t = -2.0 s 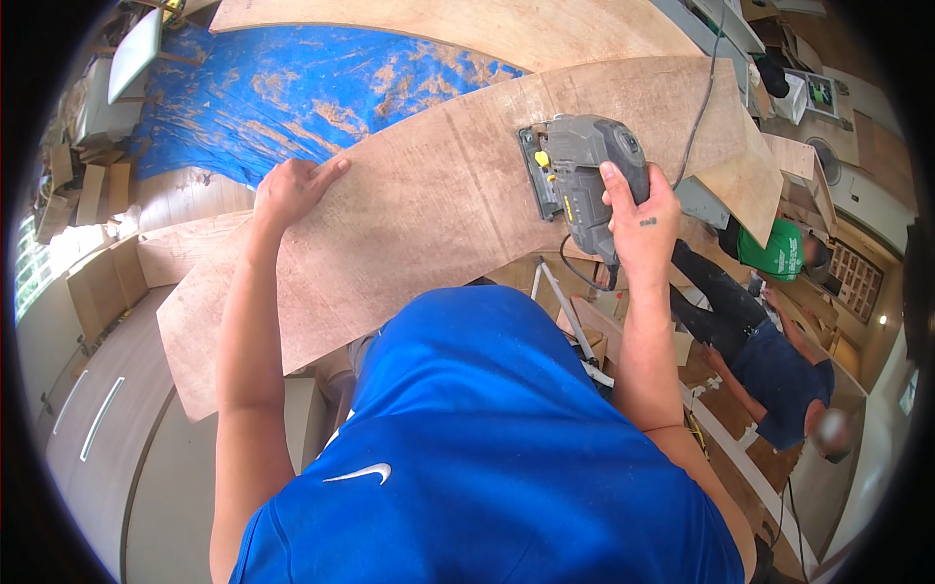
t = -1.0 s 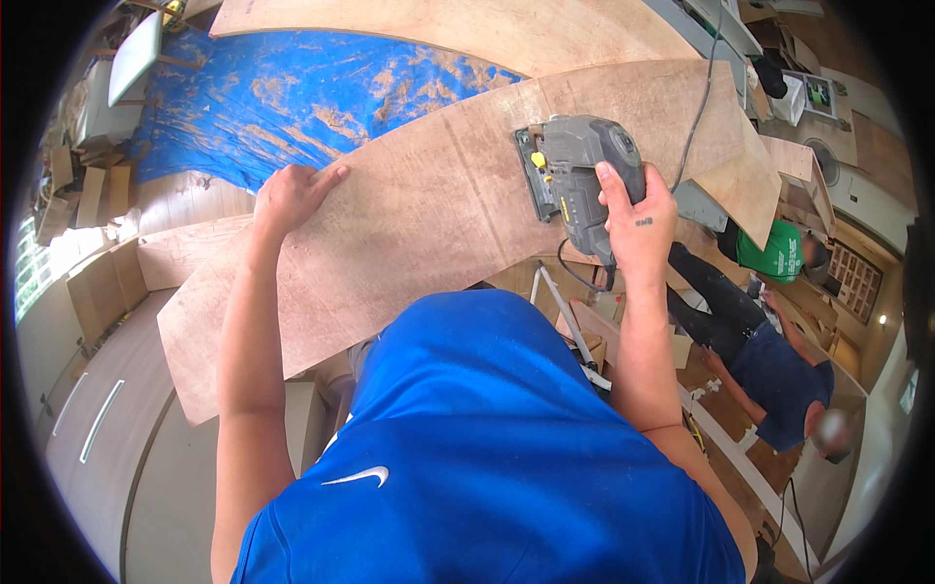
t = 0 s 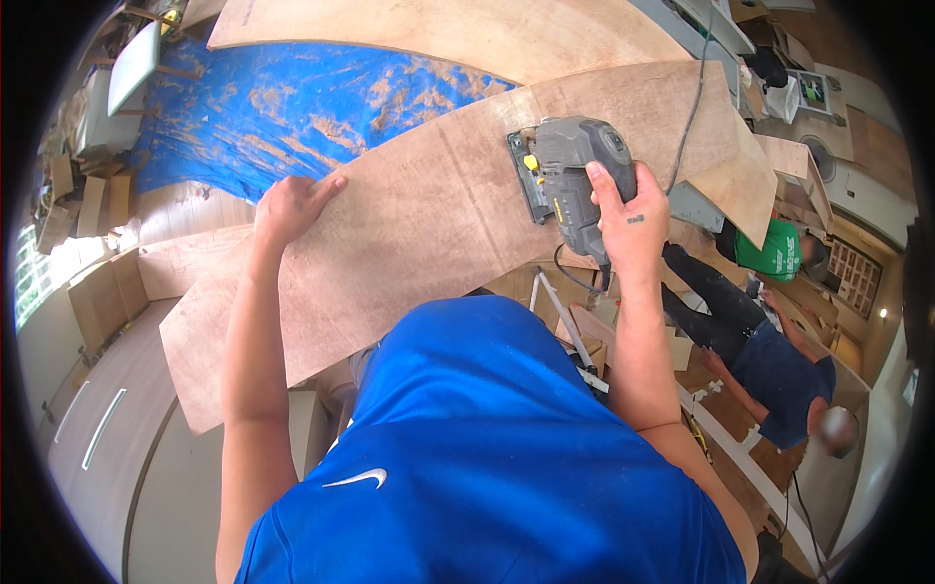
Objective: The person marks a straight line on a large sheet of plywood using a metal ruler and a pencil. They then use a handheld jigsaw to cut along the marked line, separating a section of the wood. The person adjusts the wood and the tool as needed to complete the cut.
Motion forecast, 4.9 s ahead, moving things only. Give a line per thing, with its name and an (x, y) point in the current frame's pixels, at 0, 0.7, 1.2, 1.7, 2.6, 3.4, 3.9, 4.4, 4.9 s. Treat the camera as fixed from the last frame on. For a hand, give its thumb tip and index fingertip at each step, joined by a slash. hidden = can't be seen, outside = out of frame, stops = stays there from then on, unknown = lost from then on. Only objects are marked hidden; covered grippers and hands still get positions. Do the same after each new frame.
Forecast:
gray and yellow corded jigsaw: (577, 178) (576, 175) (576, 174) (576, 171) (573, 166) (572, 162) stops
right hand: (591, 165)/(605, 178) (589, 162)/(604, 175) (590, 158)/(605, 173) (590, 156)/(604, 170) (589, 151)/(602, 164) (588, 147)/(603, 162) (588, 144)/(601, 159) stops

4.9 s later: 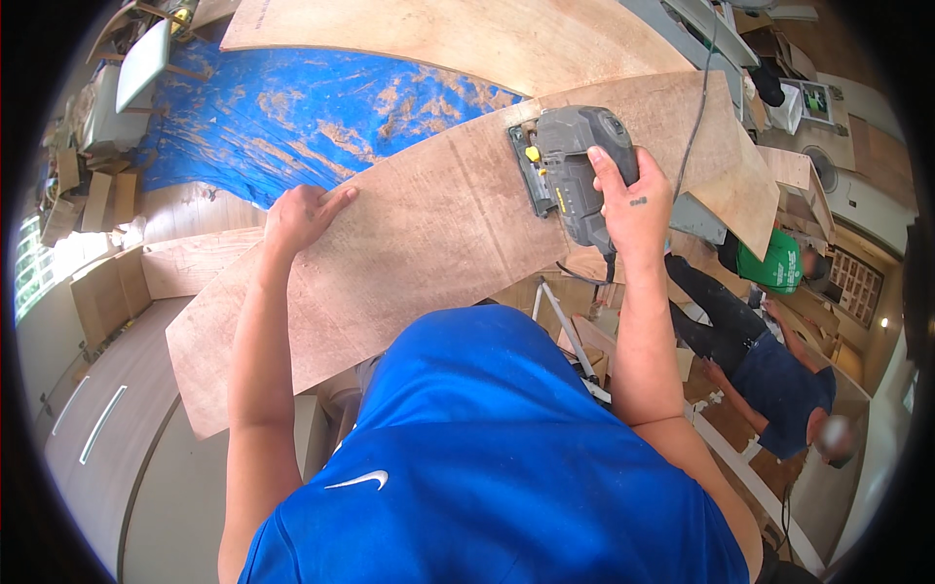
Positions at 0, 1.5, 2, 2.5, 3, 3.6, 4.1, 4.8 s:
gray and yellow corded jigsaw: (579, 168) (576, 162) (574, 160) (575, 157) (573, 156) (571, 152) (569, 150) (568, 145)

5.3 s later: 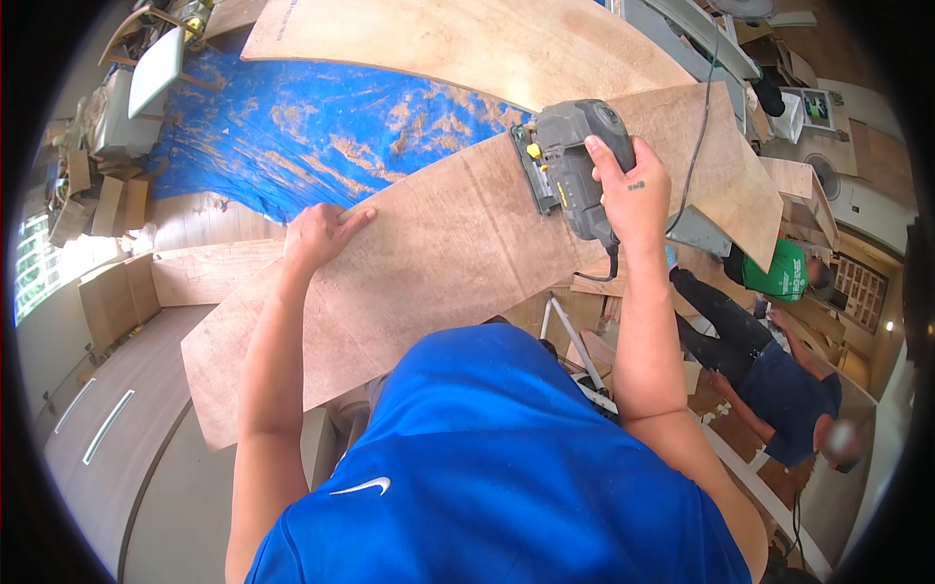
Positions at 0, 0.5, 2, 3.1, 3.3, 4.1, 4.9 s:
gray and yellow corded jigsaw: (577, 162) (576, 158) (579, 131) (743, 288) (713, 293) (560, 253) (517, 256)
long brown plywood panel: (402, 264) (402, 263) (398, 268) (305, 170) (184, 129) (164, 257) (241, 139)
left hand: (374, 214)/(334, 238) (373, 214)/(333, 239) (360, 216)/(321, 244) (206, 178)/(182, 217) (118, 188)/(104, 194) (188, 298)/(188, 305) (226, 135)/(226, 143)
right hand: (590, 140)/(606, 160) (589, 137)/(604, 157) (602, 99)/(604, 120) (787, 335)/(778, 304) (743, 339)/(739, 315) (578, 265)/(585, 254) (520, 280)/(537, 264)

